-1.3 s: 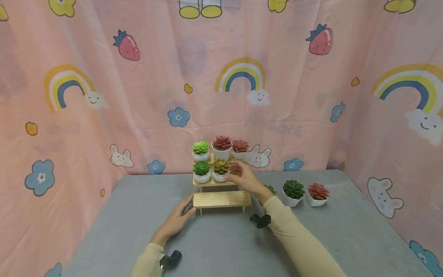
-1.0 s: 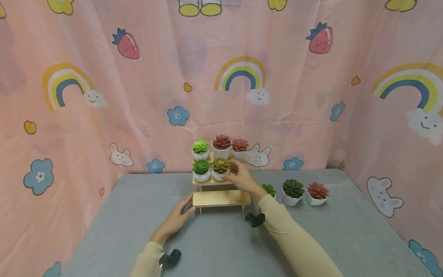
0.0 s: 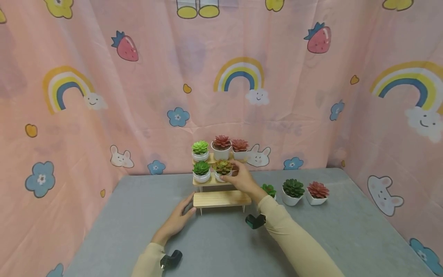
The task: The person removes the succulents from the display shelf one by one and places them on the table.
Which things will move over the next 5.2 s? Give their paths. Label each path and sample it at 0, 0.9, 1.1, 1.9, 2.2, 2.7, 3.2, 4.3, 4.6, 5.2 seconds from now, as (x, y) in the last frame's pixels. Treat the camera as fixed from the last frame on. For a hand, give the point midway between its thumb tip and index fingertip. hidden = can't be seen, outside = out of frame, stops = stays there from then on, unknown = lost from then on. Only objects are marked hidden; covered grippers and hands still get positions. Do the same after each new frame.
yellow-green succulent in white pot: (223, 172) (242, 176) (251, 179) (289, 193) (296, 197) (302, 205) (302, 211) (303, 214) stops
right hand: (230, 170) (248, 174) (258, 177) (294, 189) (301, 195) (309, 203) (309, 210) (308, 213) (308, 213) (312, 199)

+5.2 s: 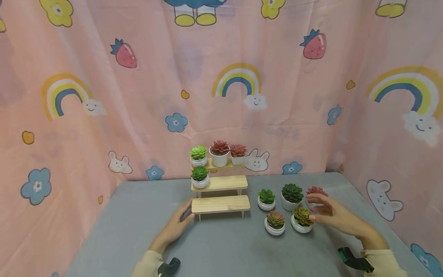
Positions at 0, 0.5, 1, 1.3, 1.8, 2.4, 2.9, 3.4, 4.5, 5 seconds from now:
green succulent in round white pot: (199, 177) (199, 177) (199, 177) (199, 177) (199, 177) (199, 177) (200, 177) (201, 179) (211, 186) (220, 190)
right hand: (311, 203) (298, 196) (268, 184) (250, 180) (226, 179) (211, 176) (208, 175) (207, 177) (216, 184) (224, 189)

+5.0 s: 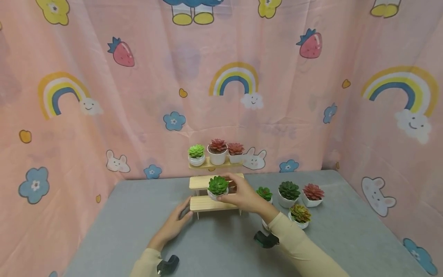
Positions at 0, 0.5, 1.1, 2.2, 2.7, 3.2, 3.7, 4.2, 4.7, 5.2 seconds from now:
green succulent in round white pot: (218, 188) (231, 190) (248, 192) (288, 198) (307, 199) (317, 202) (329, 206) (327, 213) (323, 215) (322, 215)
right hand: (222, 187) (235, 188) (253, 191) (293, 194) (312, 196) (322, 198) (334, 204) (331, 211) stops

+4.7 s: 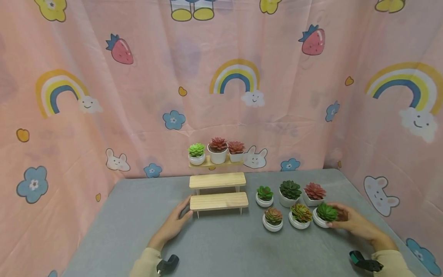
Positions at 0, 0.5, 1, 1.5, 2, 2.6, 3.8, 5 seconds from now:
pink succulent in angular white pot: (236, 152) (236, 152) (236, 152) (236, 152) (236, 152) (236, 152) (241, 152) (268, 180)
right hand: (330, 213) (330, 212) (336, 196) (324, 185) (289, 165) (252, 155) (247, 151) (272, 178)

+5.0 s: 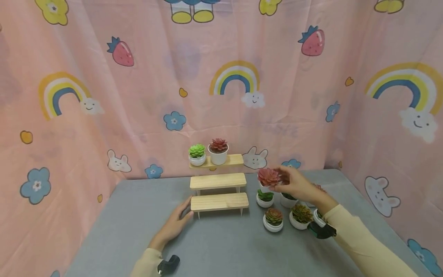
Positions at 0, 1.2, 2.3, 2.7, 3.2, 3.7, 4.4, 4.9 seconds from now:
pink succulent in angular white pot: (269, 180) (276, 208) (281, 243) stops
right hand: (273, 178) (282, 205) (285, 240) (284, 241) (290, 233) (286, 213) (267, 186) (252, 169)

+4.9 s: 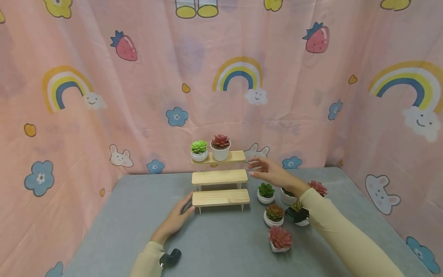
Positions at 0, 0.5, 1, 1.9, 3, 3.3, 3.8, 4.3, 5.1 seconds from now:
dark red succulent in round white pot: (220, 148) (220, 148) (220, 148) (221, 148) (237, 148) (245, 151) (256, 159) (267, 170) (290, 196)
right hand: (254, 166) (242, 154) (234, 143) (227, 144) (243, 144) (250, 148) (261, 157) (272, 167) (295, 191)

